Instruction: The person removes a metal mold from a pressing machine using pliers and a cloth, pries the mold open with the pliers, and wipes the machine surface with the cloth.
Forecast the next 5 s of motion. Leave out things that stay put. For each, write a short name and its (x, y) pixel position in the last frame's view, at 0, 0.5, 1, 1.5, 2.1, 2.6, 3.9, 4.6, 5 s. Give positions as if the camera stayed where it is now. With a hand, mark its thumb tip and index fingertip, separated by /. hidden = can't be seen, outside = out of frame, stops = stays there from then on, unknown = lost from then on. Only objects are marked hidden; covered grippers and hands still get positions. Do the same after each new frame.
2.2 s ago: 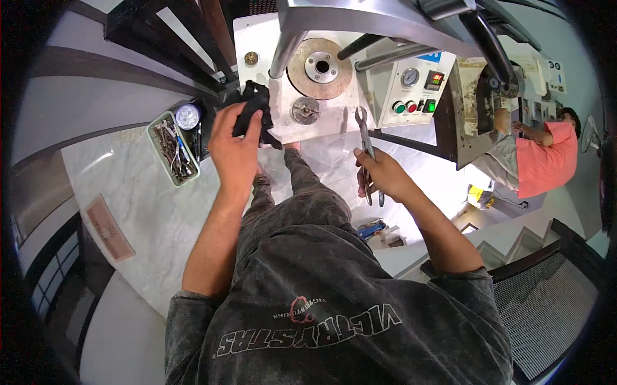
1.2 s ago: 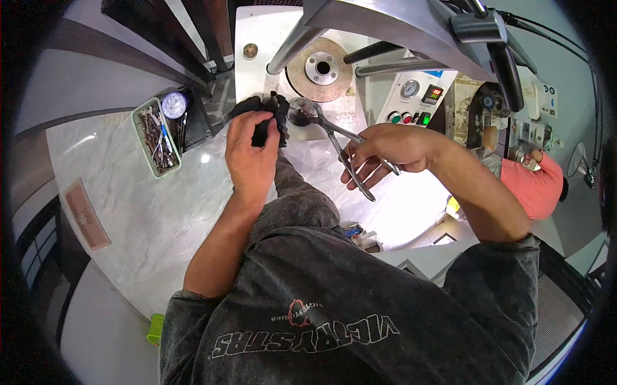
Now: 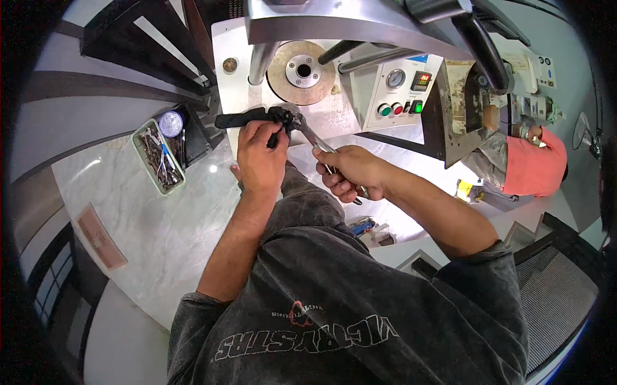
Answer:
black cloth: (262, 119) (257, 115) (256, 116) (268, 103) (218, 133) (203, 165) hidden (196, 183) (197, 181)
steel pliers: (323, 149) (294, 153) (290, 155) (300, 139) (339, 139) (323, 145) (313, 141) (309, 138) (306, 135)
small round metal mold: (288, 116) (288, 116) (284, 114) (284, 111) (276, 105) stops
left hand: (282, 129)/(277, 123) (277, 130)/(273, 123) (273, 130)/(268, 123) (270, 100)/(266, 93) (215, 127)/(208, 124) (200, 165)/(196, 162) unknown
right hand: (314, 149)/(326, 172) (291, 162)/(291, 184) (284, 163)/(281, 174) (306, 156)/(309, 155) (334, 145)/(326, 160) (323, 147)/(310, 170) (311, 137)/(290, 161) (305, 132)/(286, 160) (305, 127)/(283, 152)

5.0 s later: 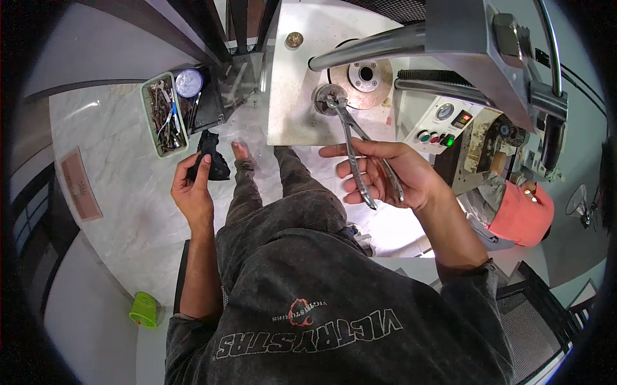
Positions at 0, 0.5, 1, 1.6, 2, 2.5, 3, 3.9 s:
black cloth: (212, 155) (215, 152) (298, 92) (288, 85) (301, 93) (254, 74) (279, 80) (282, 90)
steel pliers: (359, 142) (390, 143) (359, 149) (345, 146) (347, 143) (341, 139) (336, 137) (310, 139)
small round metal mold: (330, 99) (330, 99) (330, 99) (330, 99) (330, 99) (323, 95) (317, 90) (301, 88)
right hand: (360, 134)/(328, 152) (394, 144)/(376, 159) (355, 157)/(347, 174) (343, 159)/(339, 174) (348, 158)/(342, 171) (341, 150)/(334, 163) (336, 150)/(332, 166) (315, 166)/(316, 157)

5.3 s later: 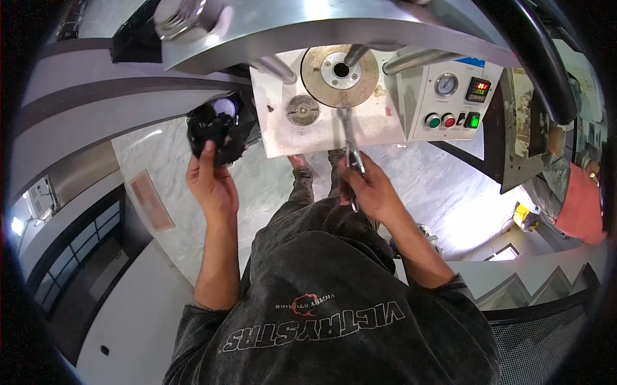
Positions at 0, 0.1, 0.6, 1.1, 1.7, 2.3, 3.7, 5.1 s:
black cloth: (216, 135) (203, 148) (248, 87) (220, 106) (204, 251) (208, 189) (179, 214) (178, 186)
steel pliers: (352, 149) (367, 141) (330, 172) (356, 172) (343, 268) (312, 303) (248, 271) (274, 279)
left hand: (209, 142)/(211, 129) (194, 159)/(196, 144) (235, 91)/(247, 81) (197, 116)/(206, 101) (192, 250)/(196, 241) (197, 176)/(210, 178) (175, 207)/(178, 206) (183, 174)/(185, 179)
right hand: (343, 168)/(341, 168) (357, 164)/(360, 158) (327, 192)/(330, 192) (348, 191)/(350, 191) (350, 252)/(348, 252) (311, 300)/(306, 297) (238, 271)/(241, 268) (265, 276)/(270, 273)

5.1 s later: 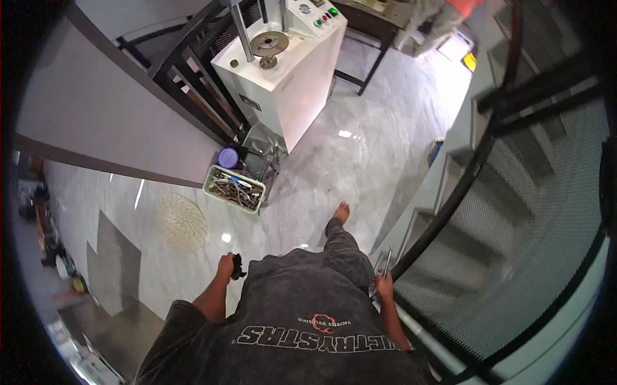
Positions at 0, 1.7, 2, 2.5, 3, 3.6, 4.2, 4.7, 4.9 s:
black cloth: (237, 267) (376, 200) (371, 201) (312, 68) (320, 60) (294, 38) (289, 43) stops
steel pliers: (387, 265) (287, 51) (283, 47) (312, 69) (309, 63) (282, 37) (279, 42) stops
left hand: (234, 251)/(239, 258) (358, 203)/(364, 200) (353, 204)/(359, 203) (297, 63)/(306, 64) (303, 58)/(313, 53) (278, 38)/(282, 35) (272, 47)/(277, 38) (280, 51)/(283, 47) (279, 44)/(283, 40)
right hand: (377, 270)/(379, 265) (288, 36)/(296, 61) (286, 32)/(295, 57) (321, 49)/(329, 72) (327, 40)/(330, 57) (296, 36)/(277, 24) (295, 45)/(271, 29) (292, 44)/(265, 26) (292, 40)/(270, 25)

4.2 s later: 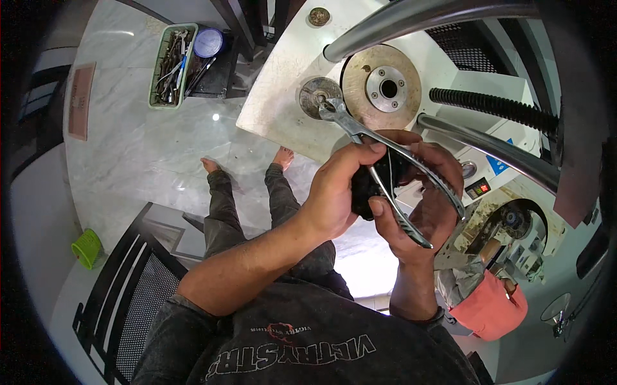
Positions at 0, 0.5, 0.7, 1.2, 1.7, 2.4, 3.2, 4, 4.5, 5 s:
black cloth: (376, 183) (375, 182) (379, 191) (370, 188) (370, 186) (364, 188) (366, 184) (375, 179) (335, 254) outside
steel pliers: (383, 157) (379, 155) (383, 157) (377, 157) (380, 153) (378, 152) (384, 147) (383, 146) (370, 139) (375, 130)
left hand: (371, 138)/(401, 145) (365, 148)/(379, 152) (378, 156)/(389, 166) (366, 152)/(381, 161) (366, 145)/(383, 151) (360, 137)/(383, 153) (360, 119)/(386, 142) (368, 139)/(382, 150) (347, 222)/(362, 225) unknown
right hand: (364, 201)/(428, 140) (368, 197)/(439, 134) (373, 206)/(435, 153) (357, 226)/(432, 162) (363, 214)/(421, 152) (429, 225)/(408, 143) (440, 135)/(411, 119) (352, 203)/(418, 119) (370, 189)/(447, 113) (409, 143)/(458, 109)

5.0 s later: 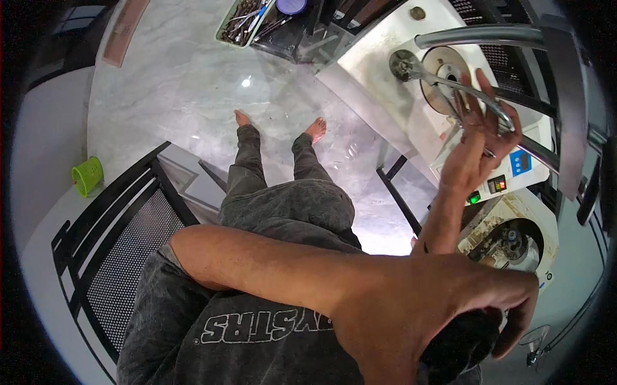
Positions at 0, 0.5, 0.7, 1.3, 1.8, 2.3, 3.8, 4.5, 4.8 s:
black cloth: (460, 345) (307, 229) (309, 207) (299, 181) (322, 154) (460, 158) (431, 180) (472, 136) (445, 77)
steel pliers: (451, 96) (448, 149) (363, 192) (301, 153) (312, 136) (215, 130) (199, 146) (195, 164) (193, 171)
left hand: outside/(501, 365) (330, 203)/(340, 212) (307, 148)/(346, 159) (310, 140)/(321, 143) (282, 120)/(326, 106) (198, 113)/(217, 108) (187, 130)/(198, 128) (181, 150)/(190, 148) (180, 159)/(188, 156)
right hand: (471, 111)/(504, 97) (455, 174)/(481, 156) (351, 209)/(373, 211) (357, 216)/(371, 162) (300, 188)/(313, 148) (450, 158)/(465, 148) (433, 197)/(439, 177) (472, 151)/(482, 130) (455, 86)/(463, 66)

